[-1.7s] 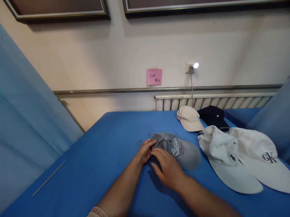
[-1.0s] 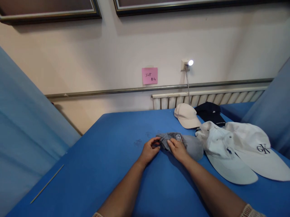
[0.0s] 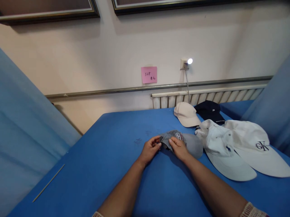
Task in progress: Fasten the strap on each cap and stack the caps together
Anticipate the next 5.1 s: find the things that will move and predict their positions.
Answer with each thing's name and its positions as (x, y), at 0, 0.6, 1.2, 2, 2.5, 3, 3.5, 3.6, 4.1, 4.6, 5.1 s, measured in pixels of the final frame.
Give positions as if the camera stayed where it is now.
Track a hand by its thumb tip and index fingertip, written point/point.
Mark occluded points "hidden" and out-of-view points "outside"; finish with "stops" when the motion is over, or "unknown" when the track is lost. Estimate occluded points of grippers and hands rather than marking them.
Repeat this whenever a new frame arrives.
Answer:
left hand: (162, 145)/(161, 137) (161, 143)/(162, 143) (159, 149)/(162, 145) (161, 145)/(161, 139) (163, 146)/(162, 142) (163, 147)/(162, 143) (163, 147)/(164, 144) (162, 146)/(164, 143) (163, 146)/(164, 146) (160, 144)/(162, 144) (161, 147)/(164, 146)
right hand: (169, 140)/(172, 146) (163, 148)/(162, 141) (166, 146)/(164, 144) (165, 144)/(165, 145) (164, 145)/(165, 142) (164, 145)/(165, 146) (164, 146)/(165, 145) (164, 147)/(164, 144) stops

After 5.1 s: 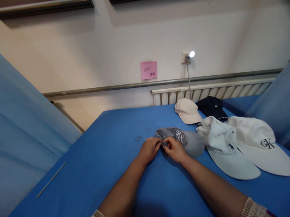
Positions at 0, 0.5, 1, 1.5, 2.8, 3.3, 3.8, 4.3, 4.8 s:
gray cap with white lettering: (181, 140) (182, 140) (182, 140) (181, 140) (166, 137) (162, 138) (156, 139) (144, 117) (111, 135)
left hand: (161, 145)/(164, 144) (163, 146)/(165, 141) (161, 146)/(162, 147) (161, 143)/(161, 139) (148, 136)/(153, 136) unknown
right hand: (164, 147)/(164, 144) (164, 146)/(164, 143) (164, 147)/(164, 144) (164, 146)/(164, 142) (180, 133)/(181, 131) (166, 140)/(166, 145) (170, 137)/(169, 140) (168, 139)/(165, 137) (162, 147)/(161, 145)

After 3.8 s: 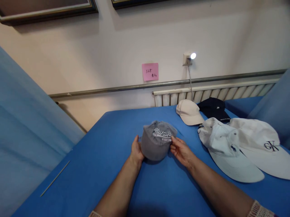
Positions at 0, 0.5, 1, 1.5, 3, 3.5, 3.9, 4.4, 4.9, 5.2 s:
gray cap with white lettering: (158, 140) (146, 118) (114, 136) (121, 137) stops
pale blue polo cap: (227, 148) (227, 148) (227, 148) (227, 148) (187, 136) stops
left hand: (143, 132)/(153, 135) (135, 130)/(134, 129) (106, 149)/(105, 146) (114, 145)/(103, 143) (166, 148)/(168, 142) (165, 144)/(165, 141) (163, 145)/(163, 143) (166, 148)/(167, 145) (163, 146)/(166, 138) (163, 146)/(165, 136)
right hand: (171, 138)/(171, 141) (169, 140)/(167, 138) (163, 147)/(163, 146) (188, 143)/(187, 135) (173, 143)/(171, 138) (172, 144)/(169, 140) (169, 148)/(166, 142) (167, 145)/(170, 147) (167, 148)/(165, 141) (167, 146)/(164, 143)

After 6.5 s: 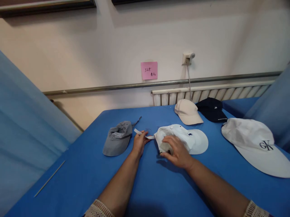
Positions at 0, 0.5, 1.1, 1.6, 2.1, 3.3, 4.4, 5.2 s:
pale blue polo cap: (181, 139) (174, 140) (161, 132) (167, 125) (117, 133) (118, 135) stops
beige cap: (188, 112) (188, 112) (188, 112) (188, 112) (188, 112) (189, 111) (179, 136) (180, 133)
left hand: (147, 132)/(147, 131) (151, 132)/(149, 131) (144, 131)/(146, 128) (162, 140)/(163, 135) (106, 147)/(106, 142) (104, 150)/(90, 148) (156, 138)/(154, 134) (173, 149)/(173, 146)
right hand: (164, 152)/(163, 143) (190, 131)/(191, 133) (177, 136)/(175, 133) (173, 139)/(173, 132) (169, 143)/(169, 142) (192, 121)/(194, 119) (172, 147)/(166, 142) (173, 139)/(169, 143)

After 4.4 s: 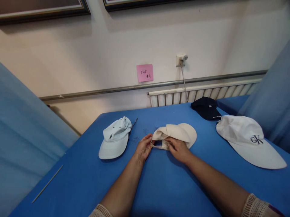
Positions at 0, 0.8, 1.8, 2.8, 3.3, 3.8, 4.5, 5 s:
beige cap: (175, 135) (176, 132) (177, 131) (176, 131) (176, 131) (176, 132) (169, 135) (166, 128)
left hand: (153, 138)/(152, 135) (170, 148)/(170, 145) (169, 146)/(168, 146) (172, 149)/(173, 147) (164, 139)/(166, 138) (157, 144)/(161, 141) (157, 142)/(155, 137) (152, 134)/(158, 138)
right hand: (169, 146)/(163, 142) (169, 139)/(166, 142) (170, 138)/(166, 141) (170, 137)/(165, 140) (167, 146)/(165, 142) (167, 147)/(165, 144) (189, 126)/(188, 127) (184, 131)/(181, 128)

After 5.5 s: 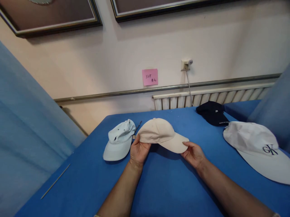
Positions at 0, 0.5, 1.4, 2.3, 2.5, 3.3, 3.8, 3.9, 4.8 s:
beige cap: (161, 134) (175, 130) (120, 138) stops
white CK cap: (256, 149) (256, 149) (256, 149) (256, 149) (256, 140) (175, 137) (172, 136) stops
left hand: (139, 134)/(143, 128) (170, 145)/(170, 144) (102, 154)/(102, 152) (175, 156)/(178, 155) (175, 156)/(179, 155) (163, 145)/(163, 140) (156, 143)/(155, 137) (164, 150)/(167, 146) (159, 151)/(161, 148)
right hand: (182, 143)/(179, 135) (173, 146)/(173, 141) (168, 155)/(168, 156) (286, 177)/outside (277, 162)/outside unknown

